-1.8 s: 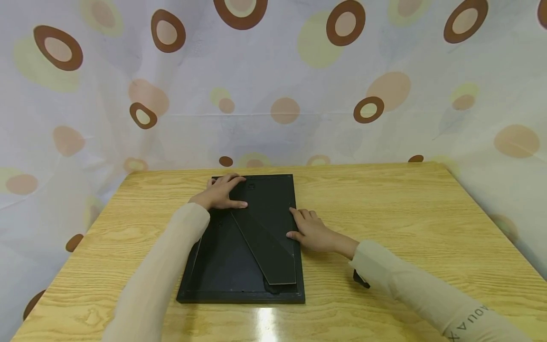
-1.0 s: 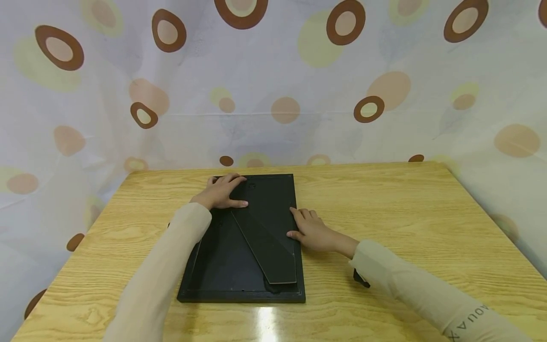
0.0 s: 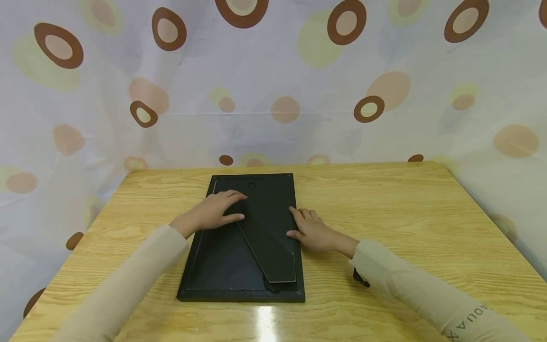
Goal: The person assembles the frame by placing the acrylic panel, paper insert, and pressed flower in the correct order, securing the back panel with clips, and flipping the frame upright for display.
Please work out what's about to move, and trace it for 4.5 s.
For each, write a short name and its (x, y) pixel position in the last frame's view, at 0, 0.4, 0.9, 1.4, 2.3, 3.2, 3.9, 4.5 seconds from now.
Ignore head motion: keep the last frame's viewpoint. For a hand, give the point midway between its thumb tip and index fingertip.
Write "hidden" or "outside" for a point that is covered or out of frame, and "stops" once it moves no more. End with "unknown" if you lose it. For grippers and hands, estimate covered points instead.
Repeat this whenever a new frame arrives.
left hand: (253, 206) (256, 237) (260, 257) (260, 258) (261, 257) (250, 239) (212, 224) (212, 226)

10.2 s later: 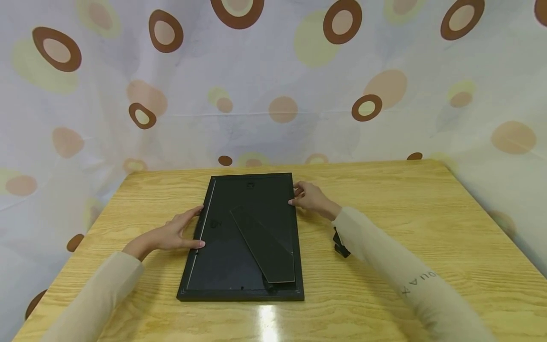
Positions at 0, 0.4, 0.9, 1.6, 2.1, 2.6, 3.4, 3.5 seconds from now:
black picture frame with easel stand: (246, 232) (246, 232) (246, 232) (247, 232) (246, 218) (248, 202) (255, 177) (256, 173)
left hand: (213, 221) (211, 222) (215, 221) (216, 219) (212, 206) (211, 191) (216, 172) (216, 170)
right hand: (296, 193) (293, 204) (292, 208) (294, 207) (294, 194) (298, 181) (309, 162) (311, 160)

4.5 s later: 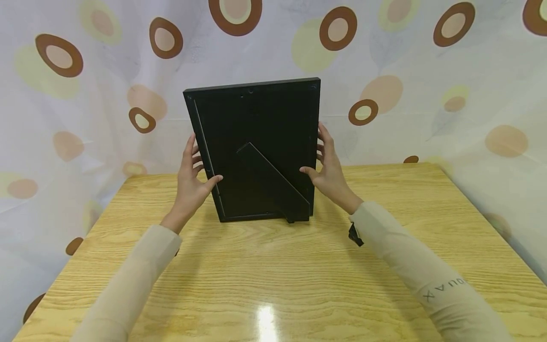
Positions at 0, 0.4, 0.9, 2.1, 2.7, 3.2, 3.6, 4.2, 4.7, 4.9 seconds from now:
black picture frame with easel stand: (258, 155) (258, 156) (258, 157) (258, 158) (258, 158) (259, 156) (259, 156) (264, 160) (264, 165) (264, 165)
left hand: (218, 157) (216, 158) (216, 159) (215, 160) (216, 161) (217, 161) (216, 163) (218, 167) (218, 171) (218, 172)
right hand: (314, 148) (315, 151) (320, 154) (306, 203) (306, 208) (306, 211) (306, 216) (306, 221) (306, 226) (306, 226)

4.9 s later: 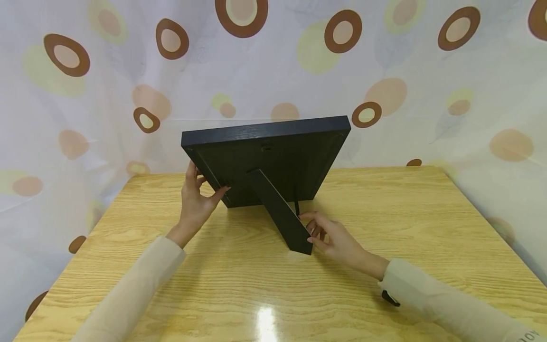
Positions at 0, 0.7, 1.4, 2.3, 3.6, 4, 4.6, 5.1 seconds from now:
black picture frame with easel stand: (268, 166) (266, 166) (266, 165) (273, 165) (274, 164) (275, 165) (281, 174) (291, 178)
left hand: (222, 172) (225, 175) (222, 179) (237, 194) (240, 208) (246, 217) (262, 234) (278, 240)
right hand: (309, 227) (330, 184) (329, 174) (325, 153) (339, 121) (334, 113) (330, 105) (325, 101)

